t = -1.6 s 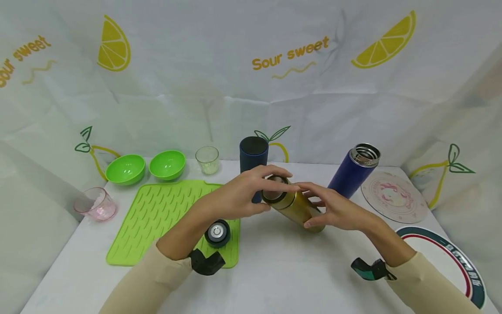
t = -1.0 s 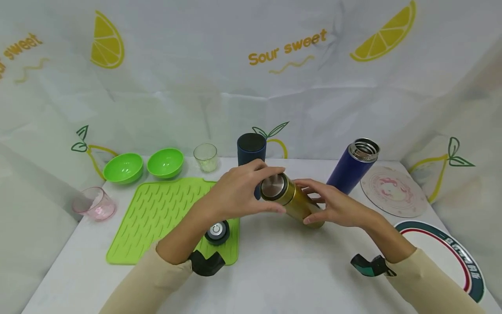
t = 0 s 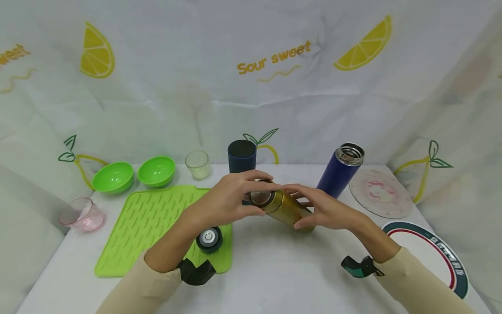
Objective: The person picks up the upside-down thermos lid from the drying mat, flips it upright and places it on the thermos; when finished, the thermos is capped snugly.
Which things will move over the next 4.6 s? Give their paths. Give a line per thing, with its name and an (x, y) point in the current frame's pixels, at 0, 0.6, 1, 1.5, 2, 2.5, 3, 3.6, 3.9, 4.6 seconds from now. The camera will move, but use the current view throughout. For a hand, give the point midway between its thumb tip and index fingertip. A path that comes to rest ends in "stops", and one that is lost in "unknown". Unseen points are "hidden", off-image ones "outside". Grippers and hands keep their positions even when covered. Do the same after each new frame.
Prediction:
gold thermos: (284, 207) (284, 209) (285, 208) (287, 184) (288, 173) stops
blue and black thermos lid: (209, 239) (209, 239) (209, 239) (209, 239) (209, 239) (209, 239) (207, 237) (214, 219) (236, 213) (262, 201)
left hand: (279, 203) (275, 210) (277, 205) (241, 193) (208, 212) (212, 233) (215, 239) (223, 222) (244, 215) (268, 203)
right hand: (291, 208) (292, 209) (294, 207) (297, 186) (296, 175) (293, 175) (294, 176) (311, 183) (306, 195) (281, 203)

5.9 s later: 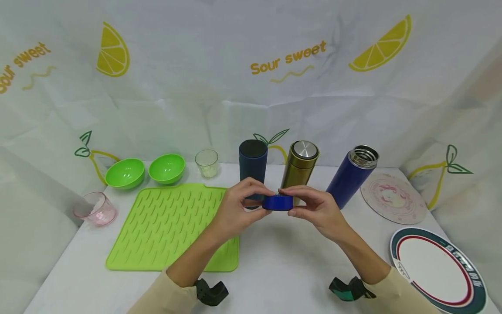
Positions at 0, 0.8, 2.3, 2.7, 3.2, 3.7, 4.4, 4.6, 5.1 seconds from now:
blue and black thermos lid: (278, 202) (280, 202) (265, 207) (263, 208) (262, 208) (262, 203) (278, 193) (285, 188) (298, 195)
royal blue thermos body: (351, 177) (351, 177) (351, 177) (351, 177) (349, 177) (348, 179) (334, 198) (329, 204) (323, 213)
left hand: (279, 204) (283, 210) (272, 217) (270, 218) (269, 218) (268, 214) (282, 204) (289, 199) (306, 205)
right hand: (292, 204) (295, 208) (383, 169) (373, 172) (360, 176) (358, 177) (342, 199) (336, 204) (327, 211)

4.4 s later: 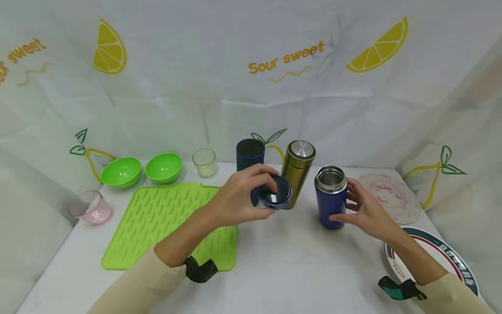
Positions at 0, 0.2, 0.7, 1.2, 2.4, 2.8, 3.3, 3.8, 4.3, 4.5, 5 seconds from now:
blue and black thermos lid: (275, 192) (283, 188) (295, 194) (298, 196) (295, 201) stops
royal blue thermos body: (331, 198) (326, 203) (320, 212) stops
left hand: (280, 203) (286, 199) (303, 205) (303, 206) (311, 206) (313, 206) (313, 207) (314, 211) (311, 209) stops
right hand: (338, 198) (332, 204) (323, 211) stops

